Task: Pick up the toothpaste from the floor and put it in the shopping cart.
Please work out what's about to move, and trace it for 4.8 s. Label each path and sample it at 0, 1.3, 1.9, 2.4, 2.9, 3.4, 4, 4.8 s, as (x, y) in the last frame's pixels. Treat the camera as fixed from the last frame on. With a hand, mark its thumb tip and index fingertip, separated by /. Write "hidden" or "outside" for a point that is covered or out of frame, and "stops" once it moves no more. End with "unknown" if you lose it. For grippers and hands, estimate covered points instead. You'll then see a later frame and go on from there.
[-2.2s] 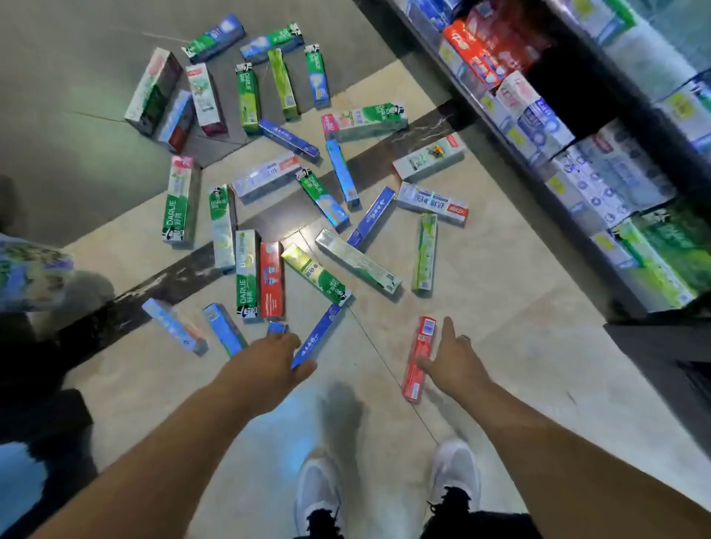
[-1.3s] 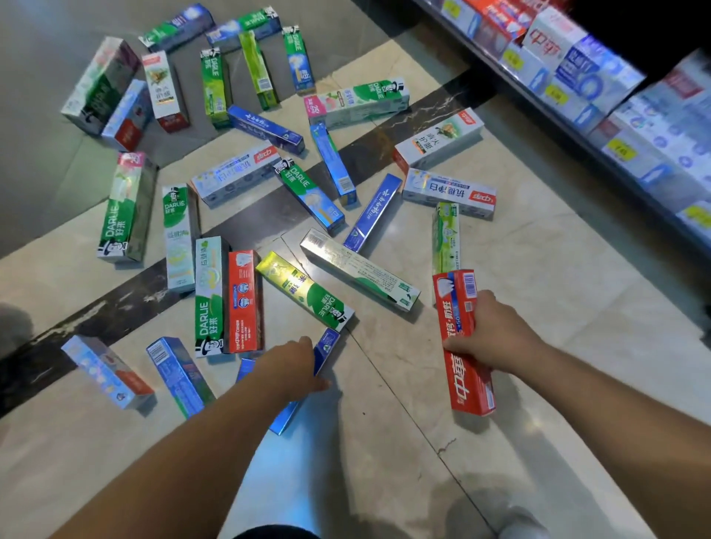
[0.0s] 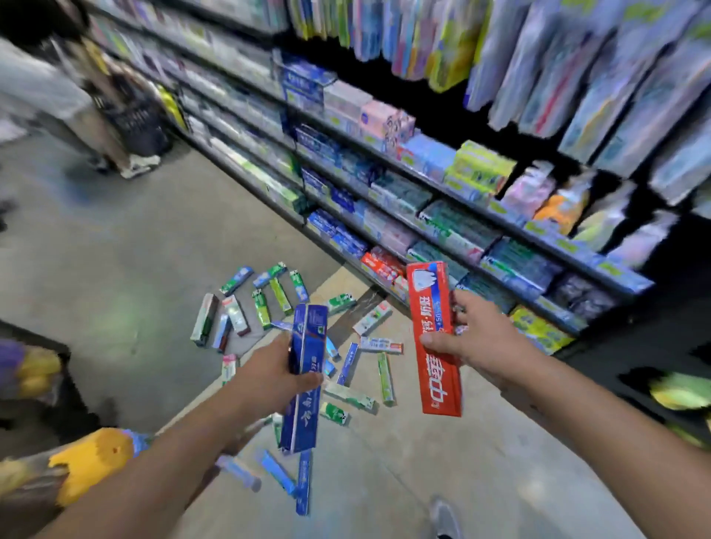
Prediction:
red toothpaste box with Chinese lettering: (434, 339) hidden hidden outside outside outside outside outside
dark blue toothpaste box: (304, 378) hidden outside outside outside outside outside outside

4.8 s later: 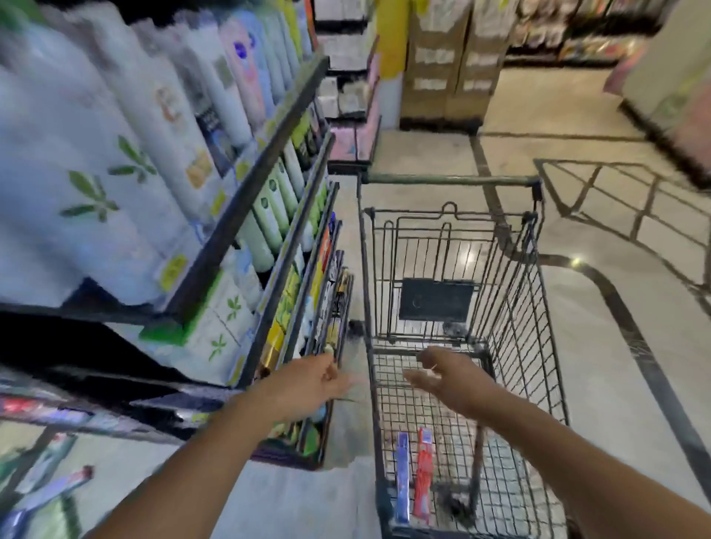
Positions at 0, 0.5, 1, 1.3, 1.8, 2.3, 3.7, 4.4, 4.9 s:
left hand: (359, 375)/(336, 386) outside unknown
right hand: (403, 372)/(414, 356) outside/(127, 470) outside outside outside outside outside outside outside

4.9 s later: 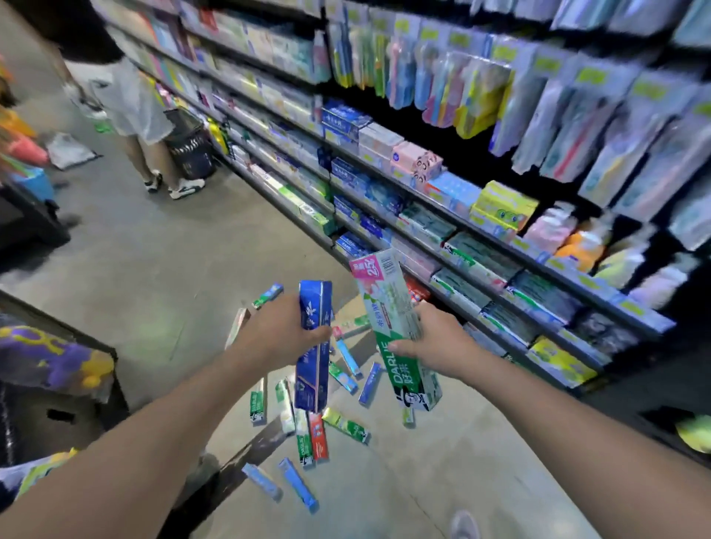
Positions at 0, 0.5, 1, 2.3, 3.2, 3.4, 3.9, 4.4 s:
dark blue toothpaste box: (313, 346) (647, 403) outside outside outside outside outside outside
white, green and pink Darlie toothpaste box: (394, 330) outside outside outside outside outside outside outside
left hand: (331, 328)/(308, 321) (636, 383)/(601, 358) outside outside outside outside outside outside
right hand: (386, 343)/(404, 325) (706, 448)/outside outside outside outside outside outside outside

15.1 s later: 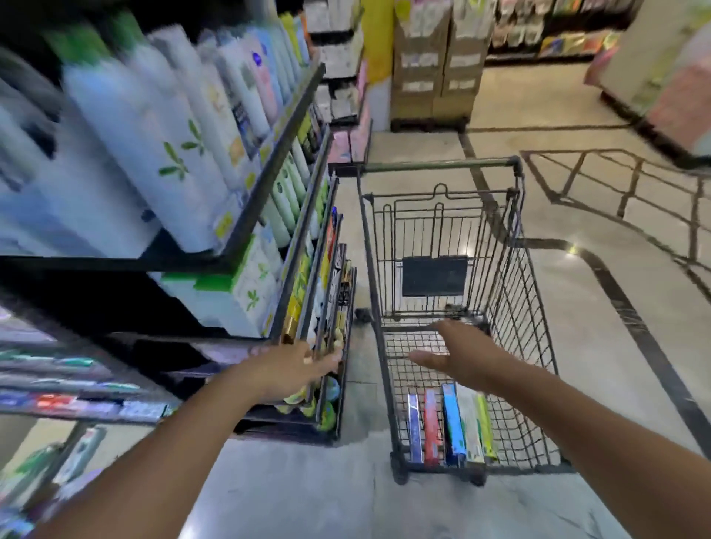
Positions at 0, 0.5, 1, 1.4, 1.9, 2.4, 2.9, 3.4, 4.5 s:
left hand: (344, 352)/(310, 369) outside outside outside outside outside outside outside outside
right hand: (407, 356)/(427, 324) outside/(77, 463) outside outside outside outside outside outside outside

